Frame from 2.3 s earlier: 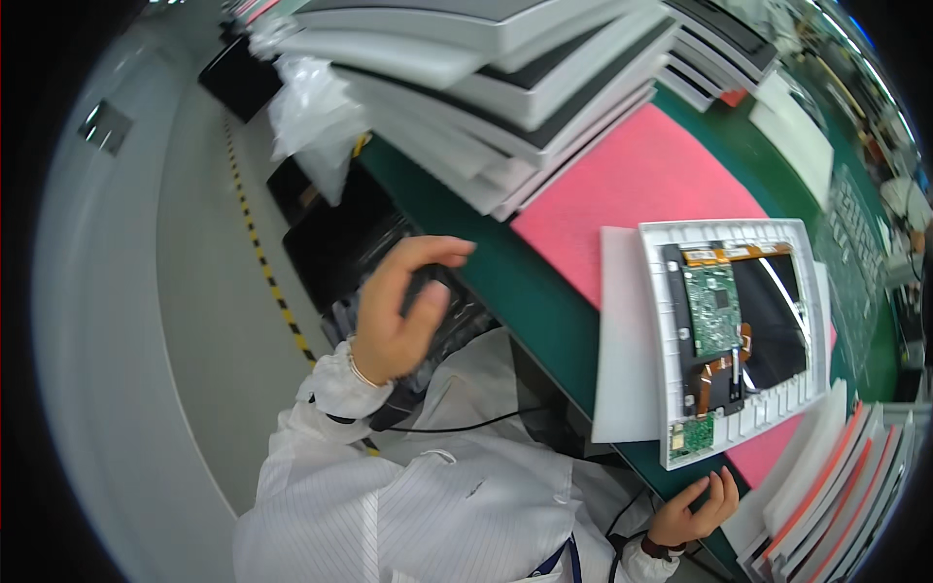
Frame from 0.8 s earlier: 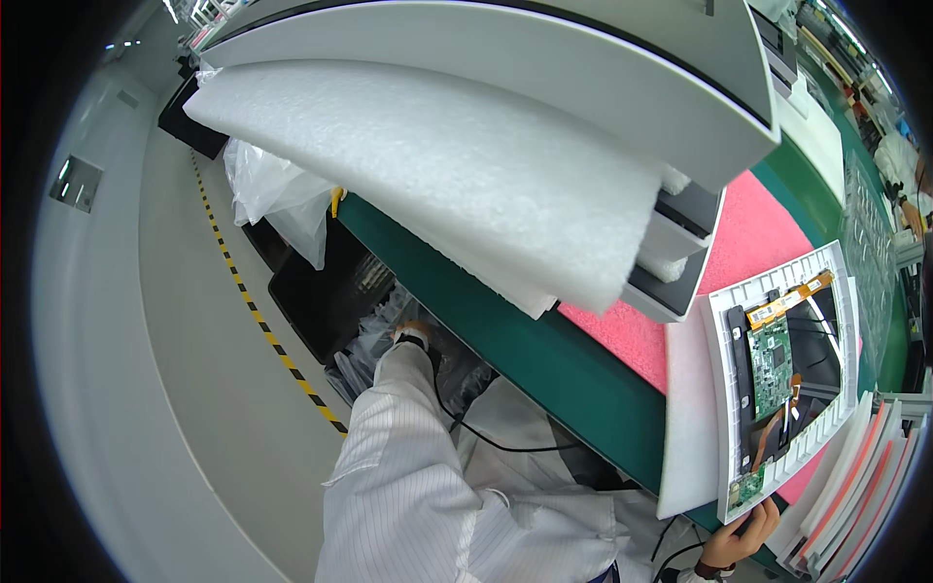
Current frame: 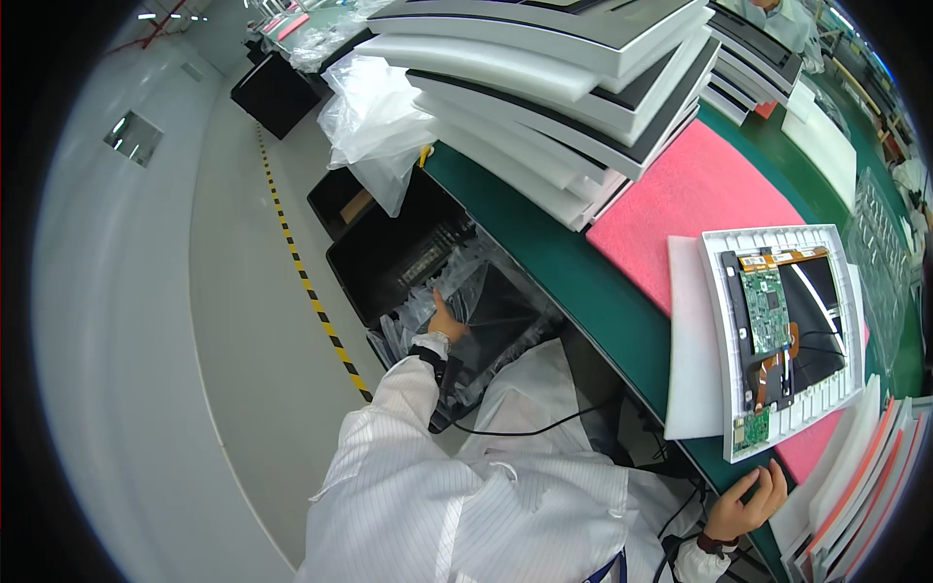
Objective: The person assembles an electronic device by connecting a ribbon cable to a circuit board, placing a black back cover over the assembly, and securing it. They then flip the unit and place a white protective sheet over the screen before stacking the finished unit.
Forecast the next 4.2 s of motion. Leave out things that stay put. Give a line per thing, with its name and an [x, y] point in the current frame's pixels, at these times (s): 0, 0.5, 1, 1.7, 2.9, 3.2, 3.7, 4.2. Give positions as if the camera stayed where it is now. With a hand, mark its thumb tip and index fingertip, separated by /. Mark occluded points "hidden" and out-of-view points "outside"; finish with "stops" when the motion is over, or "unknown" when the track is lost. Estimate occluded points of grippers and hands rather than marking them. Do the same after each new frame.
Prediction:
black plastic back cover: [493, 318] [498, 325] [435, 333] outside [706, 410] [759, 372] [807, 347] [812, 362]
clear plastic bag: [488, 313] [494, 320] [440, 324] [550, 568] [693, 384] [432, 219] [292, 455] [268, 50]
left hand: [465, 329]/[430, 289] [480, 324]/[459, 318] [386, 342]/[386, 339] [250, 544]/[261, 573] [460, 360]/[483, 194] [275, 213]/[275, 212] [304, 443]/[300, 443] [345, 90]/[344, 79]
right hand: [761, 474]/[765, 472] [753, 470]/[758, 469] [766, 480]/[765, 475] [750, 519]/[757, 508] [790, 492]/[801, 459] [822, 501]/[833, 472] [846, 504]/[857, 481] [845, 514]/[855, 493]

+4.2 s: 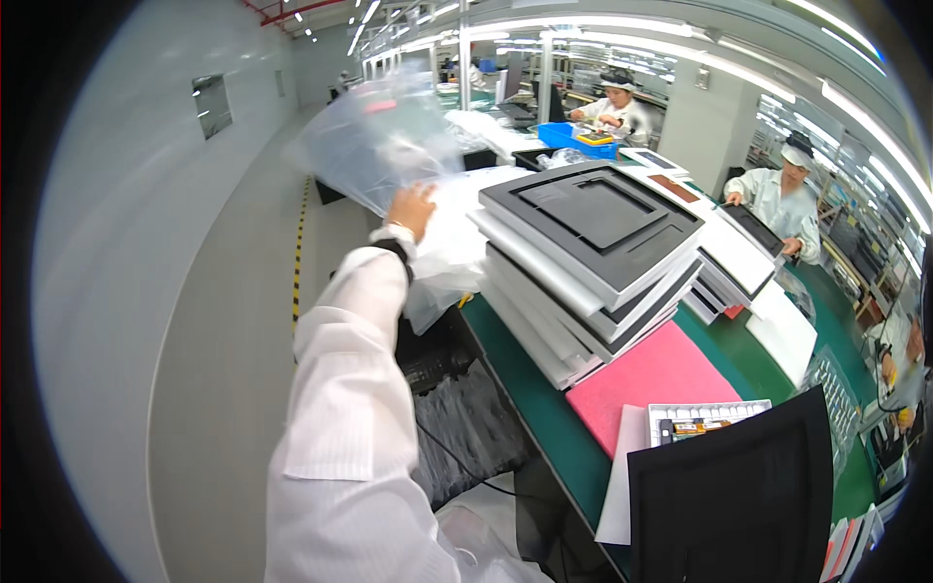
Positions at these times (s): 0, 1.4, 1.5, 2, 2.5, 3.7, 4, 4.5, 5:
black plastic back cover: [733, 503] outside outside outside outside outside outside [776, 475] [773, 528]
white device housing with screen and circuit boards: [697, 423] [697, 423] [697, 423] [720, 493] [705, 480] [715, 471] [709, 467] [729, 451] [765, 419]
white foam sheet: [620, 474] [620, 474] [620, 474] [625, 461] [607, 467] [675, 390] [663, 394] [693, 378] [746, 345]
left hand: [421, 214]/[423, 204] [646, 538]/[616, 550] [649, 538]/[617, 550] [651, 519]/[637, 533] [602, 497]/[579, 502] [635, 429]/[657, 433] [641, 420]/[647, 413] [764, 369]/[787, 353] [761, 423]/[778, 417]

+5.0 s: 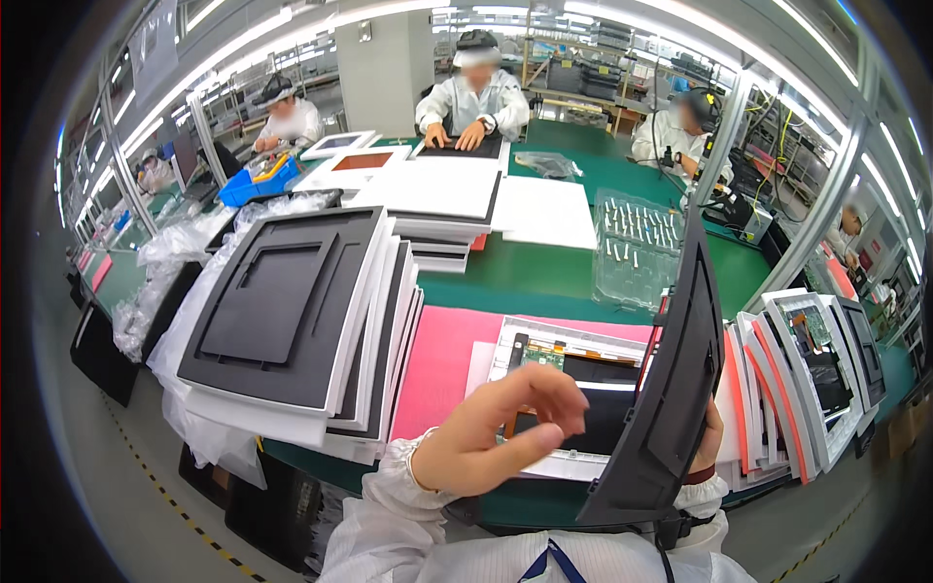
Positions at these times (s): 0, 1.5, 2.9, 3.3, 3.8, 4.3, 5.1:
black plastic back cover: [674, 386] [654, 383] [649, 383] [653, 378] [652, 381] [630, 386] [614, 410]
left hand: [556, 433]/[576, 400] [564, 381]/[548, 369] [564, 366]/[568, 362] [565, 358]/[566, 346] [551, 343]/[556, 333] [519, 403]/[525, 396] [491, 407]/[510, 395]
right hand: [706, 393]/[677, 376] [724, 417]/[699, 405] [724, 418]/[699, 408] [727, 418]/[703, 406] [728, 417]/[704, 405] [724, 392]/[697, 388] [704, 381]/[684, 389]

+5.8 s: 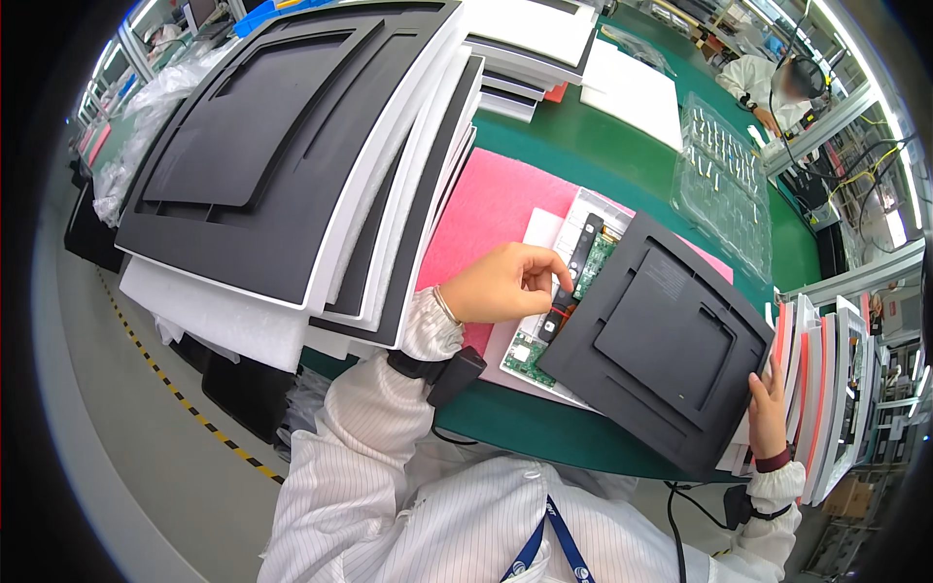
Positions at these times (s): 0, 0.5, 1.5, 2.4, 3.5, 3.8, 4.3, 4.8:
black plastic back cover: [659, 338] [652, 338] [667, 335] [650, 305] stops
left hand: [546, 304]/[565, 294] [544, 306]/[563, 295] [528, 288]/[534, 274] [536, 309]/[554, 297] [533, 269]/[552, 269] [525, 246]/[536, 243] [537, 265]/[541, 252] [529, 259]/[539, 248]
right hand: [756, 376]/[767, 352] [800, 457]/[801, 413] [718, 428]/[725, 407] [690, 507]/[707, 466] [551, 318]/[545, 300] [547, 314]/[536, 301] [549, 313]/[539, 307] [556, 325]/[551, 322]

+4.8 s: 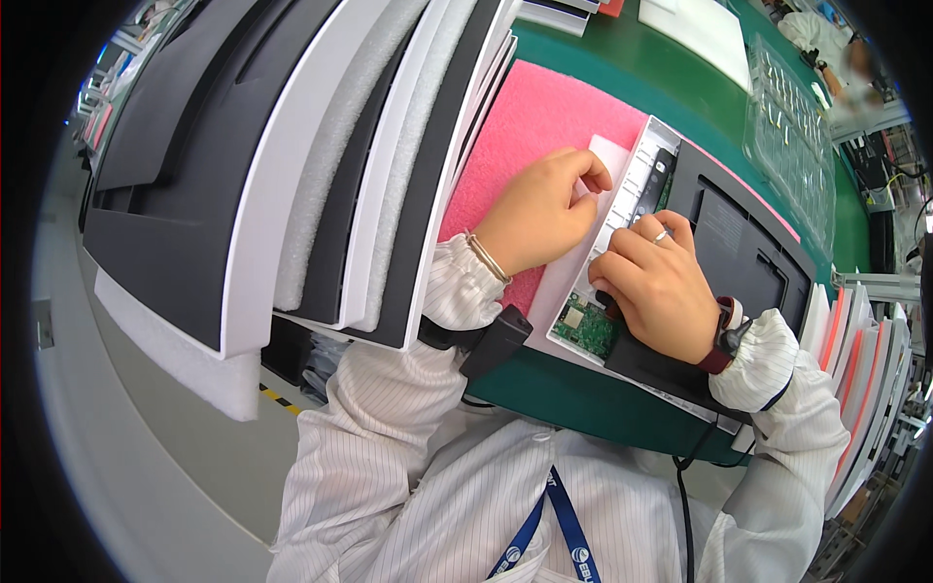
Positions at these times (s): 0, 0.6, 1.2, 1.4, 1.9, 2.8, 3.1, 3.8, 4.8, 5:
left hand: [584, 198]/[598, 185] [585, 196]/[597, 188] [593, 206]/[603, 194] [595, 208]/[604, 196] [595, 209]/[607, 196] [606, 209]/[606, 184] [606, 210]/[609, 187] [609, 208]/[607, 186] [612, 205]/[593, 203] [612, 204]/[592, 205]
right hand: [614, 284]/[609, 280] [602, 284]/[602, 277] [608, 282]/[606, 282] [606, 285]/[605, 284] [600, 285]/[598, 281] [598, 286]/[603, 282] [601, 286]/[602, 288] [597, 285]/[596, 285] stops

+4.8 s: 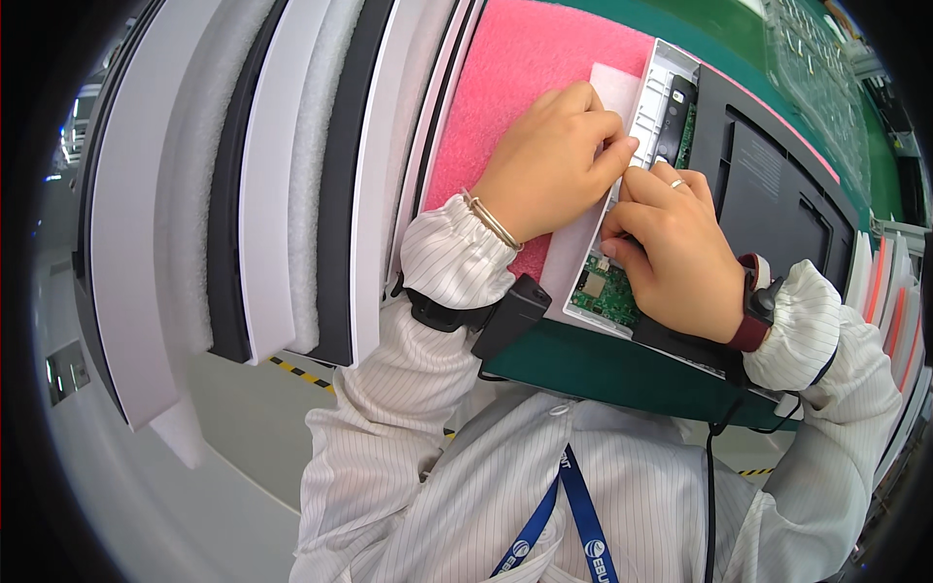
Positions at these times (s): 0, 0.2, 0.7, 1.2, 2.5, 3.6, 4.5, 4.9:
black plastic back cover: [761, 219] [761, 219] [761, 219] [761, 219] [761, 219] [715, 218] [722, 212] [725, 216]
left hand: [626, 147]/[603, 146] [625, 145]/[603, 148] [625, 145]/[603, 148] [627, 143]/[602, 146] [612, 143]/[590, 142] [573, 263]/[581, 257] [589, 270]/[626, 238] [593, 269]/[628, 232]
right hand: [615, 247]/[618, 245] [614, 249]/[617, 248] [617, 249]/[619, 247] [622, 250]/[621, 248] [807, 373]/[821, 357] [792, 363]/[807, 355] [795, 361]/[812, 349] [796, 360]/[813, 348]

